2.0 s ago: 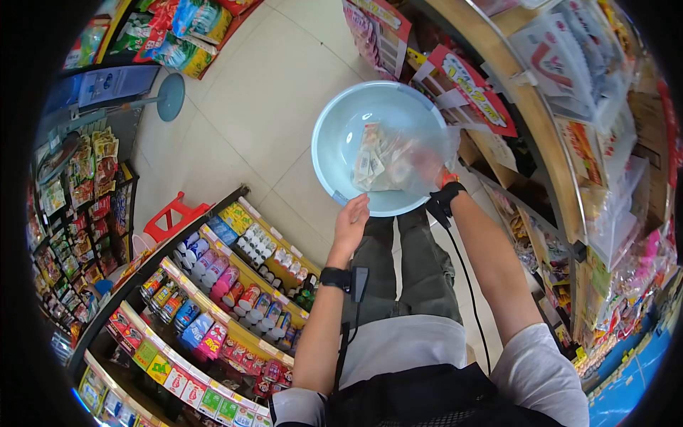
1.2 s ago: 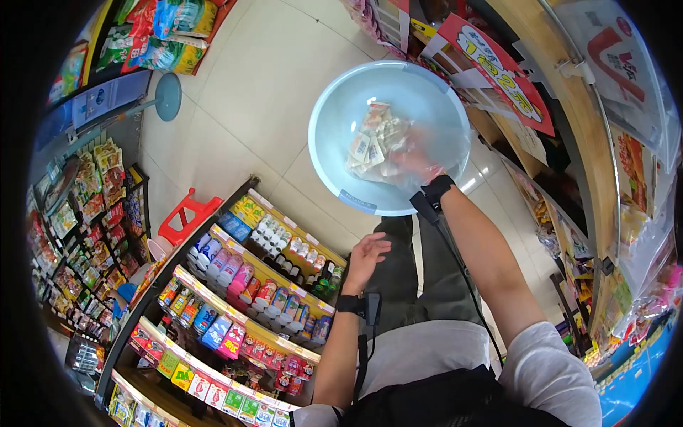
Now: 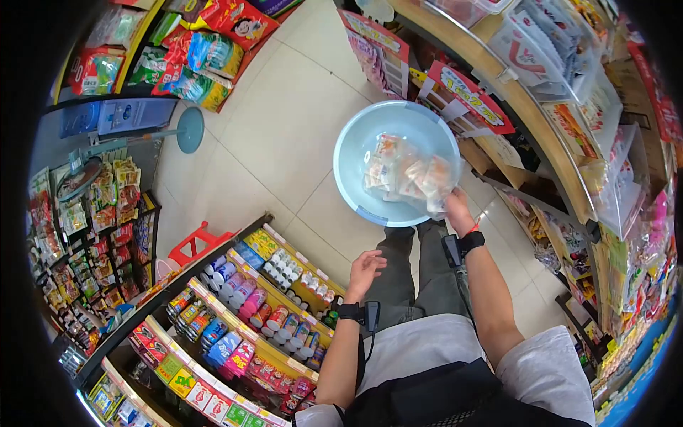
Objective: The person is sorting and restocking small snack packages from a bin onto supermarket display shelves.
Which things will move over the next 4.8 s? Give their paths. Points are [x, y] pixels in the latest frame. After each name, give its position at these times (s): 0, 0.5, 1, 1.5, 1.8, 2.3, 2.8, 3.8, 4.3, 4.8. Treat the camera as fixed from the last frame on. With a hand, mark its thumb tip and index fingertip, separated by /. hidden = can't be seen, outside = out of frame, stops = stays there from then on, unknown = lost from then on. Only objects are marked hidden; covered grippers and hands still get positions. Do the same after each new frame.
first bunch of white snack packets: [429, 179] [424, 190] [456, 215] [444, 257] [515, 274] [640, 216] [635, 188] [654, 190] [639, 172] [624, 111]
clear plastic bag: [414, 174] [409, 176] [396, 166] stops
left hand: [377, 257]/[381, 250] [357, 255]/[362, 247] [357, 260]/[363, 248] [397, 317]/[399, 236] [510, 311]/[505, 244] [644, 226]/[643, 190] [635, 189]/[628, 167] [664, 173]/[656, 164] [657, 169]/[650, 135] [636, 121]/[632, 83]
right hand: [438, 186]/[437, 183] [435, 201]/[433, 197] [471, 228]/[476, 215] [475, 285]/[471, 259] [532, 312]/[537, 274] [647, 248]/[651, 226] [647, 218]/[650, 214] [670, 214]/[668, 213] [661, 203]/[658, 176] [646, 137]/[647, 125]

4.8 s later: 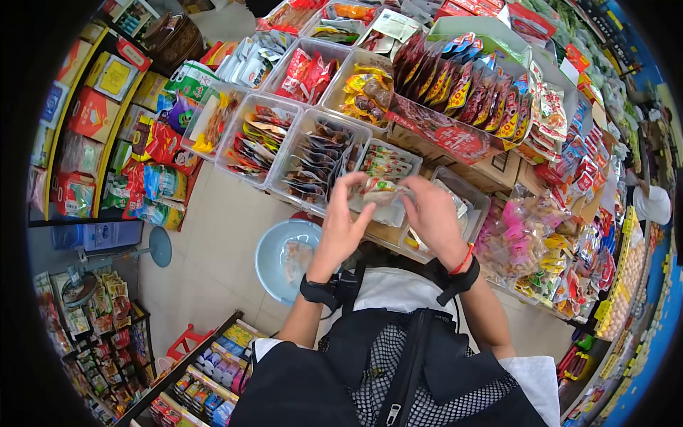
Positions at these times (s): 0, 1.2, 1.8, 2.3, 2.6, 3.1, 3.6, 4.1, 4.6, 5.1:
first bunch of white snack packets: [381, 191] [432, 228] [432, 228] [449, 225] [502, 250] [511, 274] [508, 270] [488, 276] [444, 239] [383, 204]
left hand: [370, 206]/[359, 176] [388, 224]/[386, 210] [397, 226]/[398, 212] [442, 229]/[443, 205] [435, 235]/[437, 217] [450, 251]/[466, 220] [456, 236]/[445, 239] [488, 280]/[487, 267] [451, 257]/[441, 226] [378, 213]/[388, 190]
right hand: [404, 201]/[403, 189] [454, 216]/[461, 198] [460, 226]/[460, 225] [475, 237]/[471, 225] [522, 260]/[527, 253] [536, 279]/[543, 272] [533, 283]/[539, 276] [517, 286]/[519, 280] [465, 248]/[476, 233] [394, 215]/[395, 195]

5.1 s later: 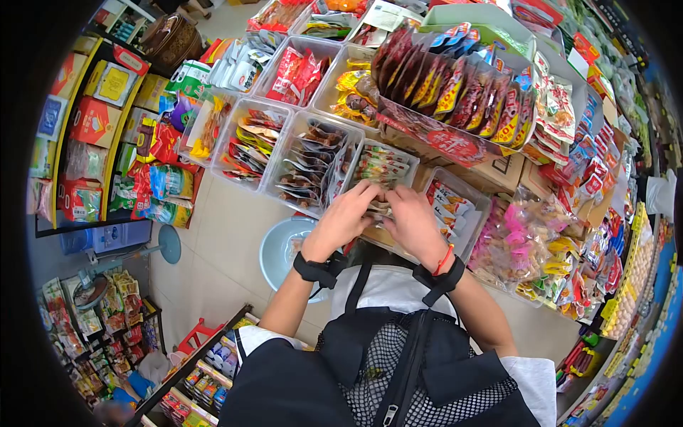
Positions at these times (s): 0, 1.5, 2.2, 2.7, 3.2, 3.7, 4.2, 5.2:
left hand: [371, 219]/[380, 196] [367, 210]/[368, 204] [364, 207]/[366, 205] [372, 218]/[376, 206] [395, 232]/[390, 211] [355, 306]/[355, 304] [341, 359]/[341, 359] [322, 368]/[322, 367]
right hand: [388, 220]/[389, 200] [398, 220]/[399, 217] [394, 213]/[395, 214] [409, 220]/[410, 211] [481, 292]/[481, 286] [453, 365]/[453, 359] outside outside

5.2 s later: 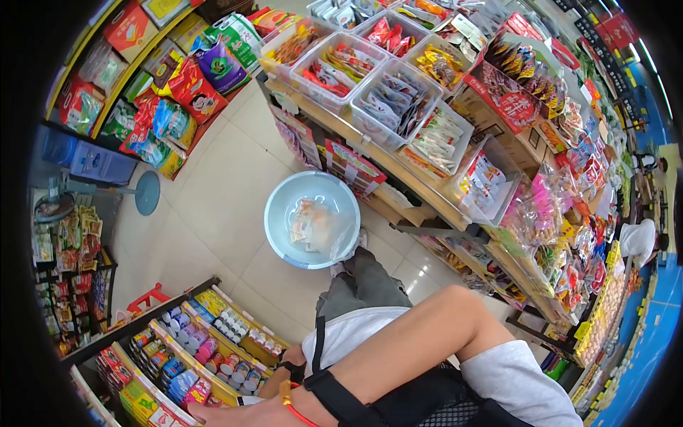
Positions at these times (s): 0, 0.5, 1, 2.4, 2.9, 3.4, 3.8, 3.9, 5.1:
second bunch of white snack packets: [313, 226] [313, 226] [313, 226] [313, 226] [313, 223] [336, 231] [328, 238] [329, 240] [297, 251]
left hand: [306, 350]/[305, 350] [301, 345]/[300, 346] [268, 333]/[267, 333] [286, 276]/[289, 273] [285, 285]/[290, 282] [285, 268]/[290, 266] [268, 264]/[273, 261] [263, 264]/[268, 262] [297, 261]/[303, 236]
right hand: outside outside/[255, 423] [214, 425]/[158, 388] [313, 230]/[314, 225] [311, 227]/[314, 218] [341, 232]/[346, 229] [332, 241]/[342, 236] [332, 242]/[341, 238] [310, 256]/[313, 237]

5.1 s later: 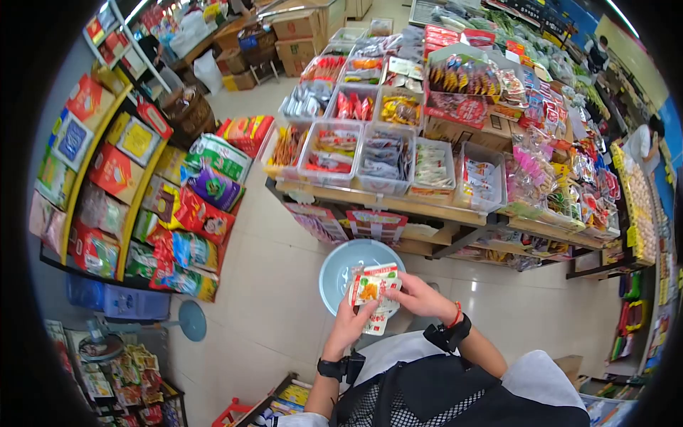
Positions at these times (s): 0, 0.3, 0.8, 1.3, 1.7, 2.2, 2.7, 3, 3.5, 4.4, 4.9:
second bunch of white snack packets: [376, 295] [440, 280] [518, 244] [541, 240] [539, 234] [516, 215] [462, 160] [440, 132] [422, 140] stops
left hand: [379, 303]/[374, 284] [443, 285]/[430, 265] [519, 254]/[508, 243] [539, 248]/[531, 230] [539, 234]/[530, 218] [516, 218]/[502, 205] [460, 163]/[445, 154] [446, 162]/[435, 151] [445, 176]/[444, 164] [449, 178]/[447, 165] [450, 180]/[448, 166]
right hand: [387, 294]/[381, 280] [455, 273]/[449, 261] [530, 242]/[526, 240] [549, 244]/[542, 233] [547, 235]/[539, 223] [522, 220]/[519, 215] [465, 165]/[463, 156] [448, 139]/[442, 126] [434, 145]/[425, 136] [435, 139]/[432, 135] [436, 145]/[434, 139]

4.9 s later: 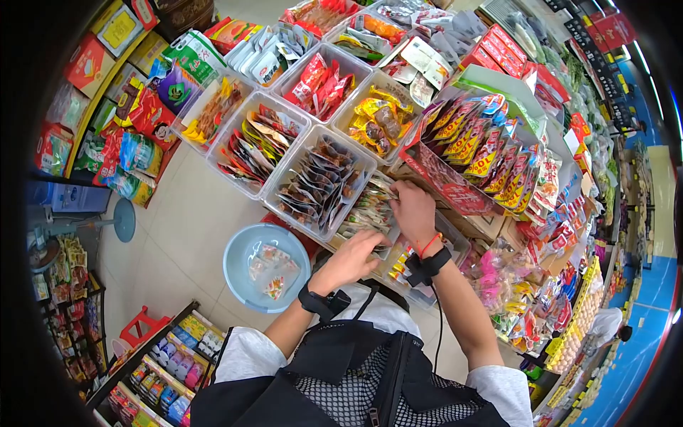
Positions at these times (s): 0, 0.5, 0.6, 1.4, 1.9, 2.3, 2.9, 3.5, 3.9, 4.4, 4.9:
third bunch of white snack packets: [272, 270] [272, 270] [272, 270] [272, 270] [272, 270] [272, 270] [272, 270] [272, 270] [272, 270] [270, 292] [277, 296]
clear plastic bag: [274, 270] [274, 270] [274, 270] [271, 276] [269, 280] [254, 283] [262, 274] [263, 279] [261, 284] [254, 289] [260, 288]
left hand: [377, 262]/[387, 243] [371, 256]/[375, 248] [358, 259]/[360, 255] [278, 294]/[274, 289] [258, 308]/[256, 304] [255, 324]/[255, 314] [264, 302]/[261, 291] [267, 311]/[266, 299] [265, 311]/[264, 301] [256, 302]/[250, 288] [268, 307]/[262, 293]
right hand: [394, 201]/[396, 190] [406, 213]/[410, 199] [418, 235]/[422, 223] [424, 362]/[423, 360] [381, 364]/[382, 362] [282, 312]/[284, 308] [272, 286]/[271, 277] [275, 290]/[279, 282] [277, 298]/[276, 294] [264, 299]/[268, 294] [266, 296]/[267, 292]

